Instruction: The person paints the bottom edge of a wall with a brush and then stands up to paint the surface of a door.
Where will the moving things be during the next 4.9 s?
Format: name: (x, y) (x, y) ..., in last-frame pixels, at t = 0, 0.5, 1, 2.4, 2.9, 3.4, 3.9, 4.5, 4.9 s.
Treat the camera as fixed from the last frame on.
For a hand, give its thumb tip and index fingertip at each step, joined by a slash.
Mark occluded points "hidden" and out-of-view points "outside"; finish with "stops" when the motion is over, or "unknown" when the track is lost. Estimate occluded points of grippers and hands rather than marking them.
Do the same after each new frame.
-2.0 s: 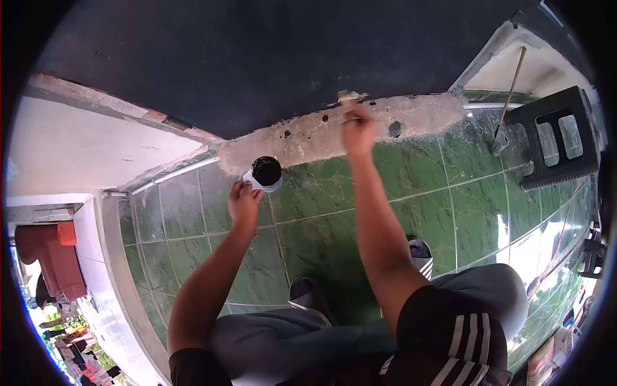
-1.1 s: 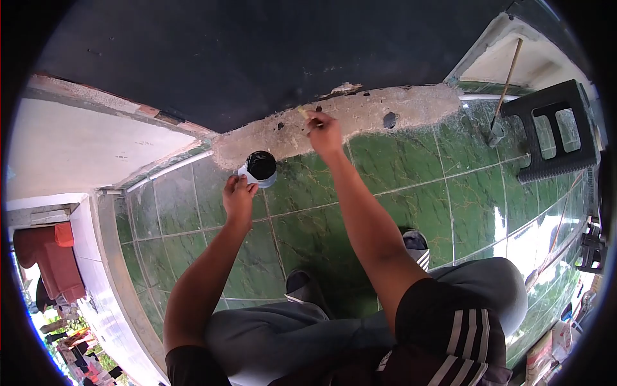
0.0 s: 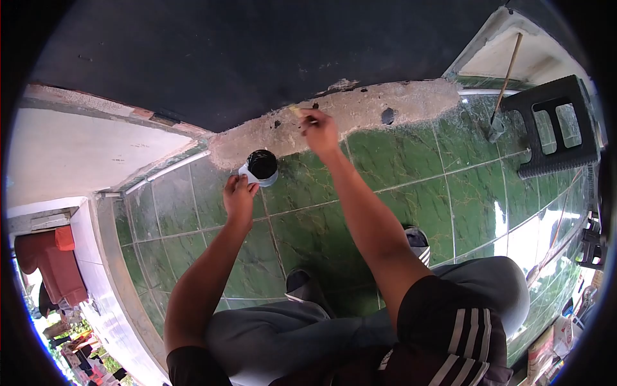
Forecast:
paintbrush with wooden handle: (295, 111) (319, 90) (351, 98) (329, 84) (295, 103) (299, 97) (312, 91) (361, 93) (391, 85)
small container of black paint: (261, 167) (260, 168) (258, 169) (265, 173) (265, 171) (262, 171) (263, 170) (275, 164) (275, 166)
right hand: (304, 123)/(300, 118) (321, 100)/(320, 95) (353, 105)/(352, 103) (335, 92)/(333, 90) (309, 111)/(305, 111) (309, 105)/(308, 101) (327, 97)/(326, 92) (376, 104)/(373, 99) (392, 94)/(391, 91)

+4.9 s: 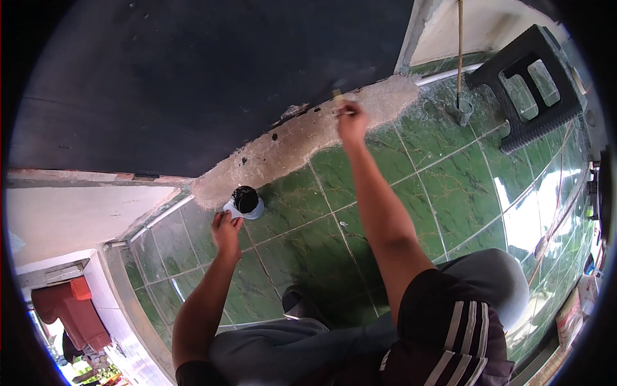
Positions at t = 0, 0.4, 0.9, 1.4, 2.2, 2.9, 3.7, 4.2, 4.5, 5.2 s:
paintbrush with wooden handle: (338, 98) (394, 89) (347, 84) (356, 75) (346, 107) (318, 98) (310, 57) (310, 59) (320, 117) (310, 124)
small container of black paint: (245, 202) (244, 201) (243, 201) (244, 201) (242, 202) (236, 208) (233, 211) (236, 209) stops
left hand: (227, 211)/(228, 209) (226, 210)/(227, 209) (225, 210)/(225, 208) (225, 210)/(225, 208) (224, 212)/(225, 210) (219, 216)/(221, 215) stops
right hand: (341, 107)/(340, 105) (390, 97)/(393, 97) (354, 96)/(350, 94) (364, 83)/(360, 81) (351, 113)/(347, 112) (324, 100)/(321, 100) (317, 71)/(313, 70) (320, 65)/(316, 63) (322, 120)/(320, 119) (316, 126)/(315, 129)

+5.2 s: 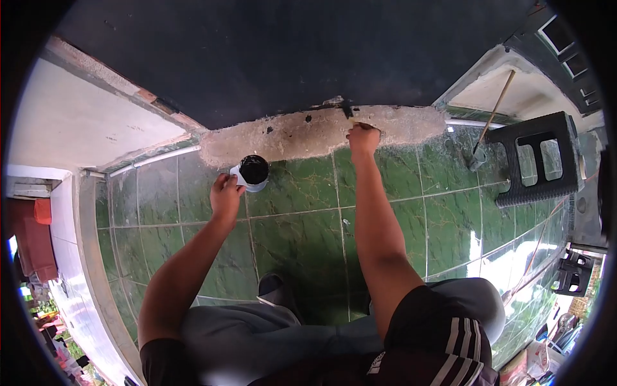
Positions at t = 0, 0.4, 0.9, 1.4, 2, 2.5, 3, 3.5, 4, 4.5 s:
paintbrush with wooden handle: (351, 119) (366, 84) (351, 70) (341, 71) (326, 69) (302, 89) (305, 102) (304, 119) (305, 122) (308, 82)
right hand: (356, 123)/(353, 126) (370, 95)/(366, 91) (359, 84)/(354, 79) (350, 82)/(343, 80) (335, 79)/(330, 74) (308, 90)/(300, 97) (309, 102)/(303, 110) (309, 119)/(303, 126) (309, 119)/(305, 127) (311, 91)/(305, 96)

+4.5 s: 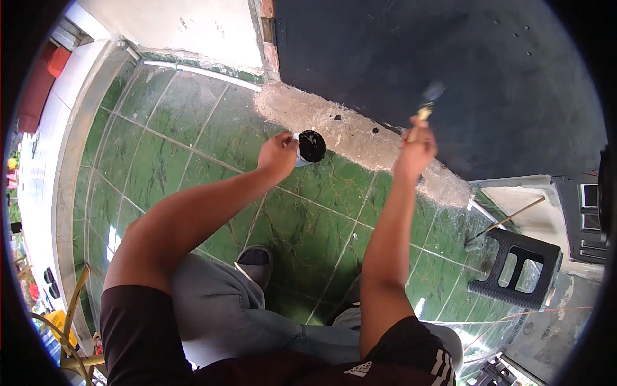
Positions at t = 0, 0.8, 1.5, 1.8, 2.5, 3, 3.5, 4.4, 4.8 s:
paintbrush with wooden handle: (424, 113) (393, 141) (426, 129) (453, 109) (310, 155) (310, 148) (322, 144) (376, 143) (403, 160)
small container of black paint: (309, 147) (306, 149) (307, 152) (306, 146) (302, 153) (302, 148) (298, 144) (290, 144) (285, 144)
left hand: (296, 142)/(293, 147) (295, 144)/(294, 148) (298, 144)/(298, 147) (294, 139)/(293, 144) (295, 143)/(288, 145) (297, 140)/(291, 143) (283, 136)/(280, 140) (275, 133)/(278, 138) (255, 143)/(255, 152)
right hand: (423, 122)/(412, 120) (398, 142)/(390, 146) (427, 134)/(418, 136) (457, 125)/(444, 123) (322, 162)/(323, 156) (318, 154)/(320, 150) (333, 153)/(333, 150) (379, 159)/(376, 157) (402, 169)/(398, 167)

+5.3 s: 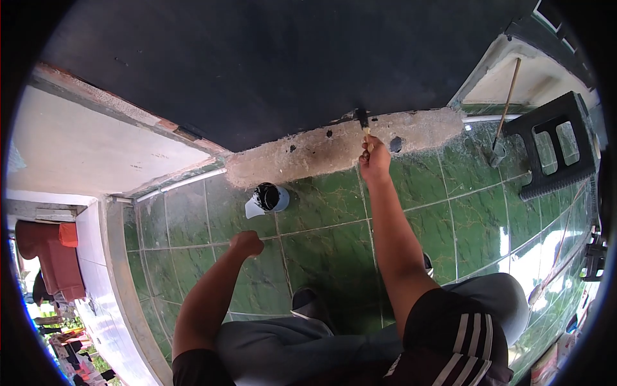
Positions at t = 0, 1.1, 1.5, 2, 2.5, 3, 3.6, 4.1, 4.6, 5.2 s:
paintbrush with wooden handle: (365, 128) (377, 128) (368, 127) (359, 131) (349, 132) (344, 134) (340, 139) (335, 131) (331, 139) (328, 142)
right hand: (370, 139)/(368, 139) (374, 133)/(370, 134) (369, 133)/(365, 135) (360, 138)/(356, 140) (354, 138)/(350, 141) (343, 141)/(339, 145) (340, 143)/(337, 148) (337, 137)/(334, 140) (335, 141)/(332, 144) (334, 146)/(331, 150)

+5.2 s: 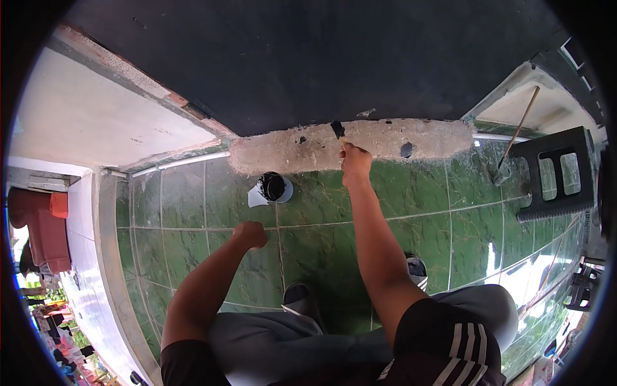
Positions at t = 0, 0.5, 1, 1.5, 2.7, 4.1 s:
paintbrush with wooden handle: (342, 139) (342, 137) (345, 124) (346, 127) (376, 130) (408, 125)
right hand: (348, 143)/(343, 147) (345, 140)/(343, 143) (347, 126)/(343, 130) (349, 130)/(345, 132) (377, 135)/(375, 138) (410, 131)/(408, 130)

